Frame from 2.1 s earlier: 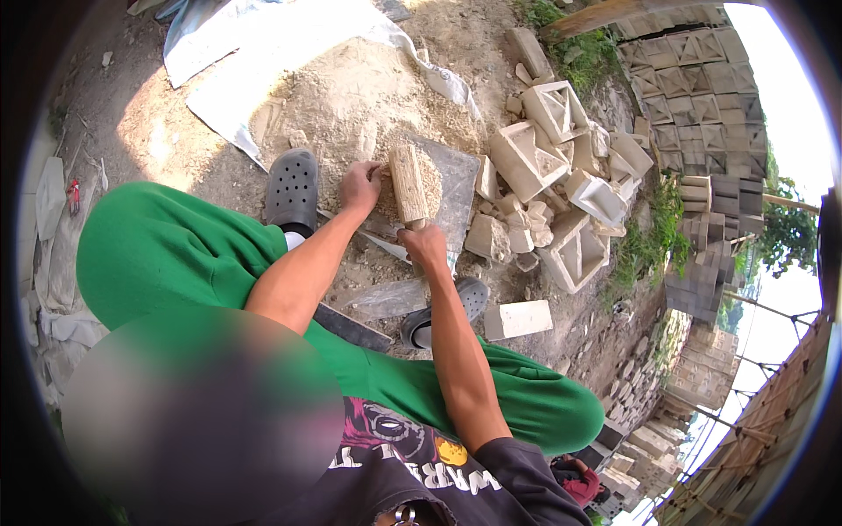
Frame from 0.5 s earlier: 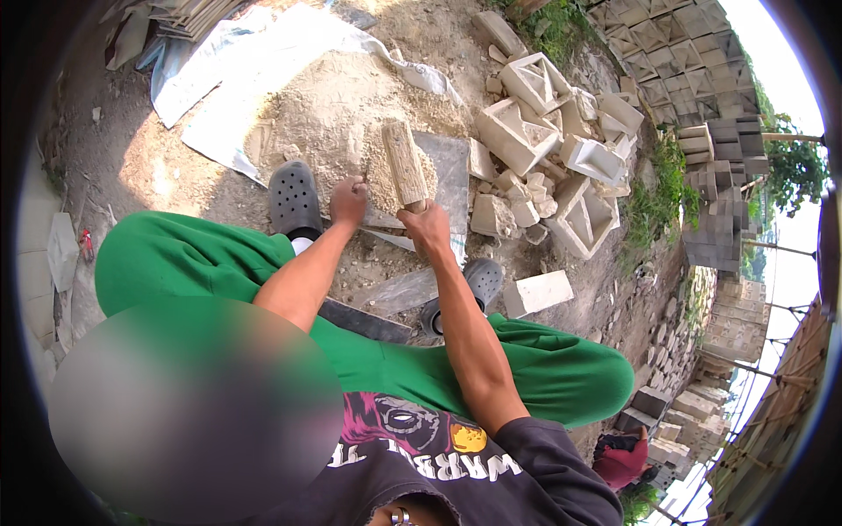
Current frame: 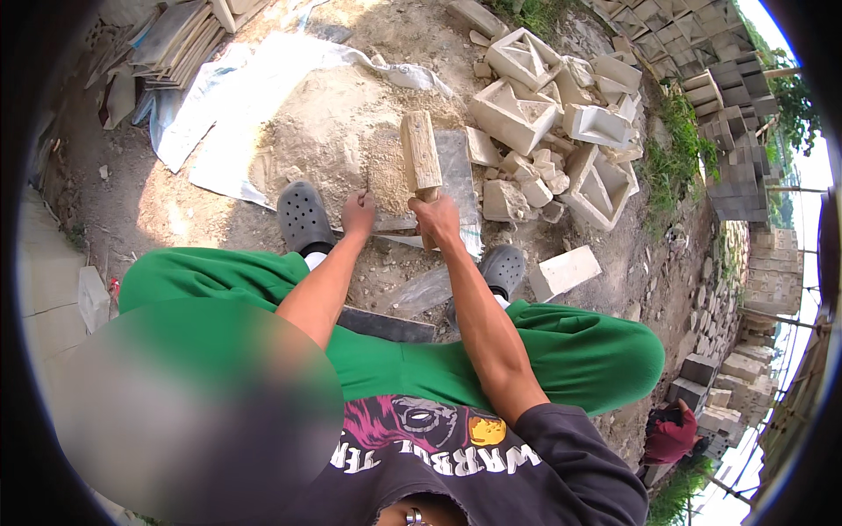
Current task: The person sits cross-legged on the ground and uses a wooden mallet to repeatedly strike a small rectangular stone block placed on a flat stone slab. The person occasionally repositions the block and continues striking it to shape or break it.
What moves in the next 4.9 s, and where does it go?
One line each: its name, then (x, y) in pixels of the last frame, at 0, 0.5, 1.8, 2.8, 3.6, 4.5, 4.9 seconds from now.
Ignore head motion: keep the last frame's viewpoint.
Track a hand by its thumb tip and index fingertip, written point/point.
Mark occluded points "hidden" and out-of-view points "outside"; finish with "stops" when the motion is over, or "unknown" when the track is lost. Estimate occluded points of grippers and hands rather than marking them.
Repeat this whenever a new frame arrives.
wooden mallet: (422, 160) (422, 169) (400, 161) (436, 175) (435, 176) (428, 169) (420, 184)
left hand: (369, 193)/(364, 191) (371, 172)/(367, 154) (355, 163)/(353, 154) (397, 207)/(375, 183) (408, 216)/(385, 189) (402, 218)/(388, 189) (396, 207)/(389, 186)
right hand: (413, 202)/(419, 208) (408, 210)/(414, 221) (400, 205)/(408, 208) (421, 208)/(426, 219) (420, 211)/(426, 222) (418, 210)/(424, 218) (412, 223)/(423, 228)

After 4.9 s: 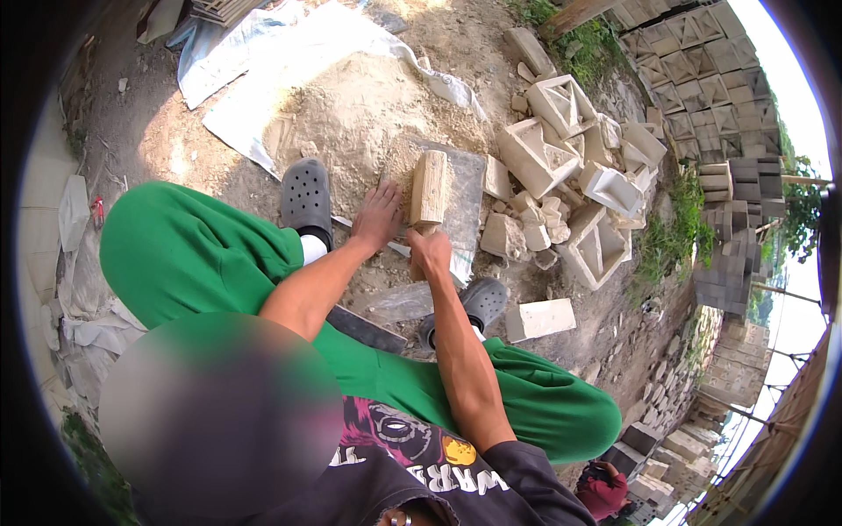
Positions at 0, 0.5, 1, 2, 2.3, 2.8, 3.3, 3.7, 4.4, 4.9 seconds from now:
wooden mallet: (429, 196) (431, 198) (421, 190) (425, 194) (462, 182) (446, 181) (432, 185) (428, 182) (438, 164) (434, 176)
left hand: (399, 212)/(398, 189) (397, 203)/(396, 186) (394, 205)/(394, 184) (395, 203)/(388, 176) (402, 205)/(385, 176) (406, 188)/(398, 159) (402, 203)/(393, 174) (398, 195)/(387, 165) stops
right hand: (411, 232)/(419, 239) (411, 230)/(417, 241) (406, 229)/(413, 238) (412, 229)/(419, 240) (440, 214)/(440, 225) (427, 216)/(430, 224) (415, 226)/(421, 233) (416, 220)/(423, 231) (422, 197)/(428, 210) (417, 215)/(425, 223)

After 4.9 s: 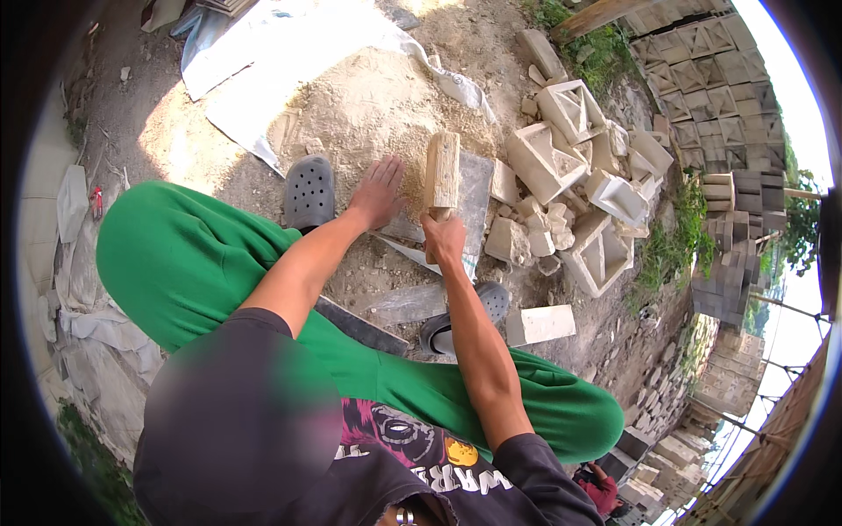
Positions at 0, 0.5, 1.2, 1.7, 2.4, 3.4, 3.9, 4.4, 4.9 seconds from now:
wooden mallet: (442, 179) (456, 155) (432, 181) (428, 174) (448, 182) (440, 188) (456, 192) (436, 196) (440, 189)
right hand: (424, 218)/(431, 226) (431, 198)/(437, 206) (417, 220)/(425, 231) (418, 223)/(424, 231) (428, 219)/(431, 228) (428, 228)/(436, 232) (441, 231)/(446, 243) (424, 235)/(431, 241) (426, 231)/(434, 241)

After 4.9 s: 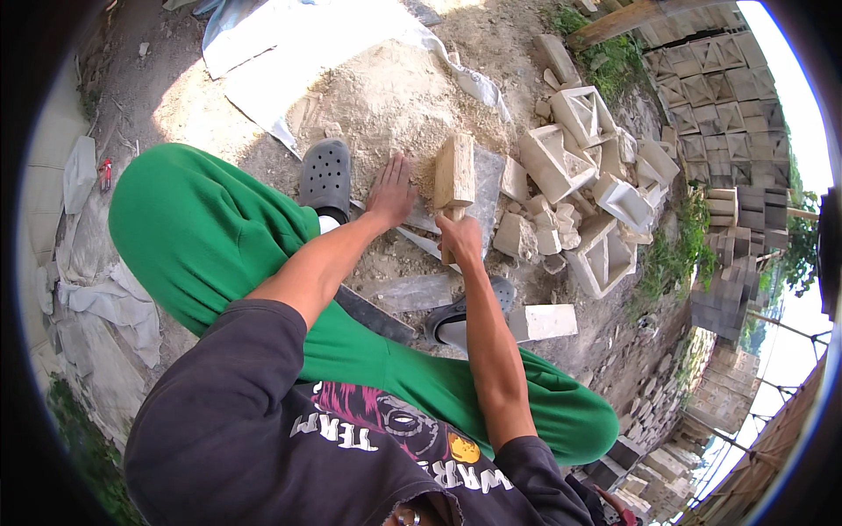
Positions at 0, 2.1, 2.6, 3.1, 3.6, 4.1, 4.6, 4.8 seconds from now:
wooden mallet: (454, 180) (549, 157) (623, 197) (619, 200) (613, 202) (614, 242) (601, 269) (599, 274)
square dark gray stone slab: (453, 192) (446, 190) (465, 178) (494, 118) (492, 105) (486, 154) (445, 173) (447, 173)
left hand: (413, 187)/(403, 157) (395, 195)/(393, 210) (408, 175)/(411, 183) (434, 100)/(444, 111) (437, 96)/(450, 105) (441, 144)/(447, 150) (400, 191)/(398, 194) (397, 192)/(393, 197)
right hand: (439, 220)/(445, 231) (542, 199)/(552, 214) (608, 245)/(614, 257) (606, 247)/(611, 257) (605, 249)/(613, 257) (606, 277)/(613, 287) (598, 305)/(605, 312) (595, 308)/(602, 311)

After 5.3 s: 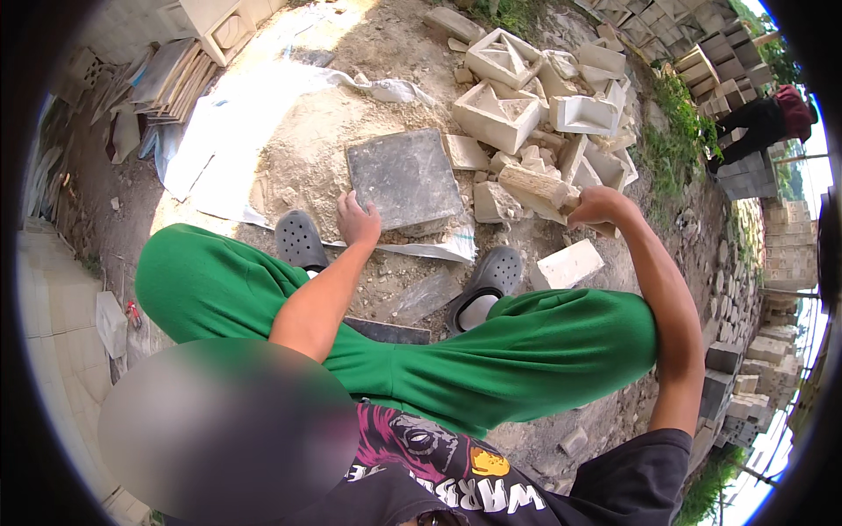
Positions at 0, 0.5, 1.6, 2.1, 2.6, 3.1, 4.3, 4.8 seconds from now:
wooden mallet: (543, 196) (521, 199) (513, 190) (507, 186) (507, 188) (509, 187) (475, 180) (408, 164)
left hand: (370, 204)/(352, 192) (374, 162)/(354, 142) (333, 184)/(328, 177) (357, 236)/(348, 226) (366, 244)/(355, 233) (363, 244)/(359, 240) (349, 202)/(346, 207) (361, 206)/(359, 213)
right hand: (571, 227)/(586, 218) (558, 228)/(566, 216) (552, 216)/(559, 206) (550, 213)/(558, 203) (548, 214)/(564, 205) (548, 213)/(562, 202) (515, 202)/(527, 189) (412, 200)/(424, 207)

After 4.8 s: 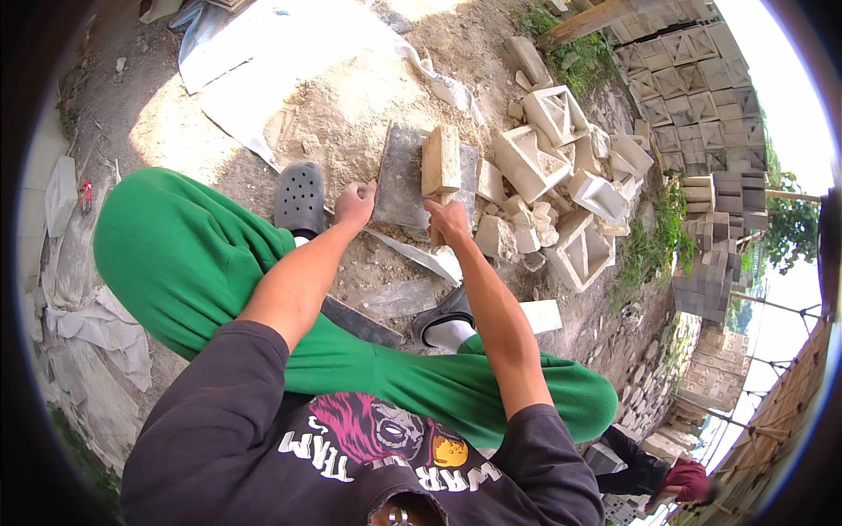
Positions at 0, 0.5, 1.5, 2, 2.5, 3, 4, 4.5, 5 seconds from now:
wooden mallet: (441, 170) (445, 175) (437, 166) (460, 181) (475, 175) (455, 161) (437, 176) (446, 180) (464, 157)
left hand: (374, 186)/(367, 191) (362, 213)/(359, 214) (366, 225)/(360, 222) (356, 195)/(348, 199) (379, 166)/(374, 170) (377, 229)/(367, 222) (385, 233)/(371, 232) (374, 191)/(364, 196) (357, 187)/(351, 191)
right hand: (430, 204)/(435, 215) (435, 212)/(440, 220) (425, 210)/(431, 215) (440, 215)/(443, 223) (455, 211)/(457, 219) (439, 193)/(443, 202) (425, 214)/(432, 225) (426, 214)/(430, 226) (443, 197)/(448, 203)

